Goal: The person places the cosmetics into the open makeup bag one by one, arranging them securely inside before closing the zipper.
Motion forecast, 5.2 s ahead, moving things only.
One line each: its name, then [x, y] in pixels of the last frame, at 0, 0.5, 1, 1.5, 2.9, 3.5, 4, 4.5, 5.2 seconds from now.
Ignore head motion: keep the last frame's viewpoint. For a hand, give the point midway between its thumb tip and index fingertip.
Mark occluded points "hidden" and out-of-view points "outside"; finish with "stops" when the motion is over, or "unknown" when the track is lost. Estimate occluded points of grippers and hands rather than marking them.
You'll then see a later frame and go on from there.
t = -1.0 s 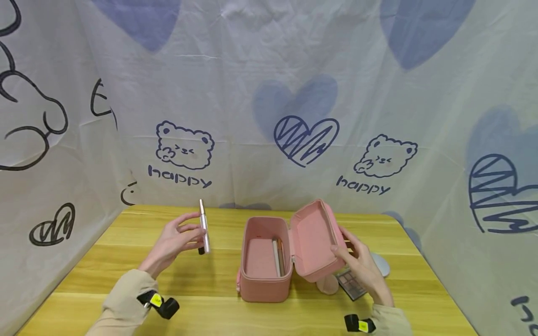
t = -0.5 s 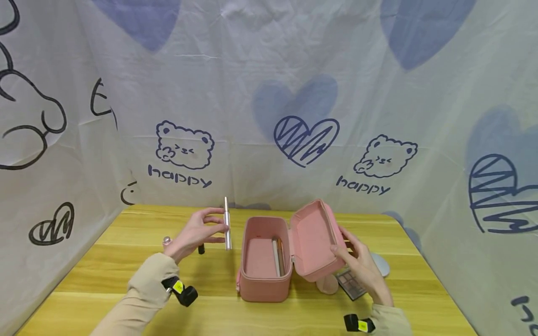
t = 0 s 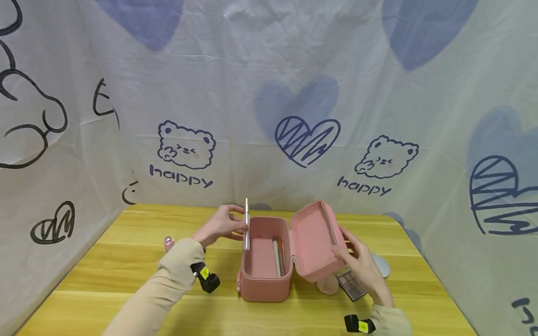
silver makeup pen: [246, 225] [260, 229] [268, 234] [270, 254] hidden hidden hidden hidden [273, 261]
left hand: [247, 217] [261, 221] [268, 224] [269, 239] [269, 246] [270, 247] [270, 243] [272, 240] [268, 218]

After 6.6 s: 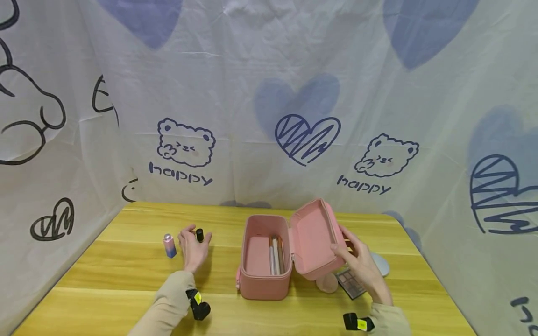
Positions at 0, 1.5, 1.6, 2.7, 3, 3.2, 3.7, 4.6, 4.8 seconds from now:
black lipstick tube: [200, 237] [207, 228] [209, 226] [243, 200] [251, 204] [254, 207] [256, 223] [253, 234] [253, 234]
left hand: [204, 226] [210, 218] [212, 216] [247, 190] [254, 195] [256, 199] [259, 211] [254, 219] [254, 219]

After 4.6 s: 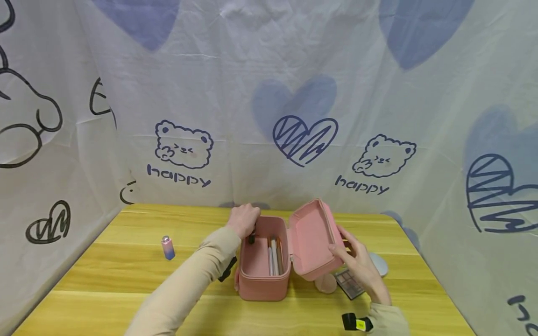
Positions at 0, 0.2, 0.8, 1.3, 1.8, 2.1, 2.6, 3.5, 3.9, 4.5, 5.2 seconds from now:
pink and blue gradient tube: [168, 247] [168, 247] [168, 247] [168, 247] [168, 247] [168, 247] [168, 247] [168, 248] [168, 249] [169, 247] [190, 230]
left hand: [253, 219] [253, 220] [253, 219] [252, 220] [240, 214] [211, 213] [180, 223] [172, 236] [174, 237] [176, 235] [195, 218]

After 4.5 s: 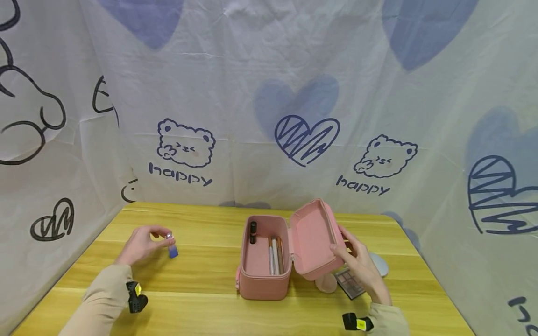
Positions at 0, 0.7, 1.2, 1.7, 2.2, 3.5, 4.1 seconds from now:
pink and blue gradient tube: [171, 245] [193, 228] [213, 214] [234, 208] [253, 209] [263, 227] [260, 230]
left hand: [178, 234] [196, 216] [216, 206] [238, 200] [255, 199] [263, 218] [260, 220]

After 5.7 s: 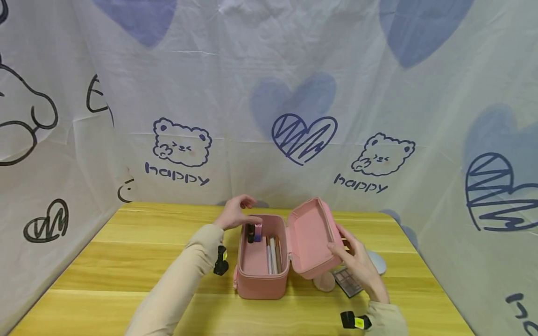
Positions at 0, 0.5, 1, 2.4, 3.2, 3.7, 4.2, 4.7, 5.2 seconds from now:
pink makeup bag: [282, 253] [282, 253] [282, 253] [282, 252] [278, 251] [275, 251] [272, 250] stops
left hand: [258, 210] [250, 208] [250, 211] [240, 216] [235, 222] [233, 227] [233, 232] [232, 236] [234, 242]
right hand: [325, 230] [325, 230] [325, 230] [330, 222] [334, 228] [305, 255] [296, 253] [295, 250] [296, 245]

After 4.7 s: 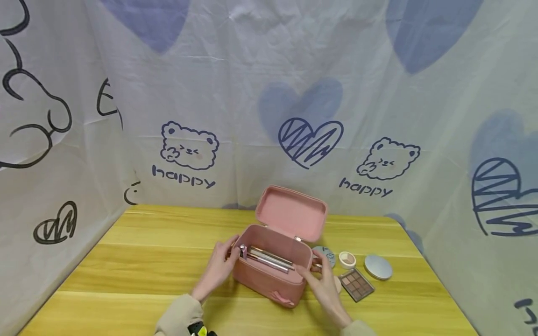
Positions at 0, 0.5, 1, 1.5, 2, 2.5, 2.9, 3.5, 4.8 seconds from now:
pink makeup bag: [279, 251] [276, 250] [273, 249] [271, 249] [271, 251] [270, 250] [268, 250] [264, 250] [262, 252]
left hand: [239, 239] [240, 245] [242, 249] [245, 248] [245, 248] [246, 249] [249, 252] [254, 254] [215, 222]
right hand: [302, 252] [303, 248] [302, 244] stops

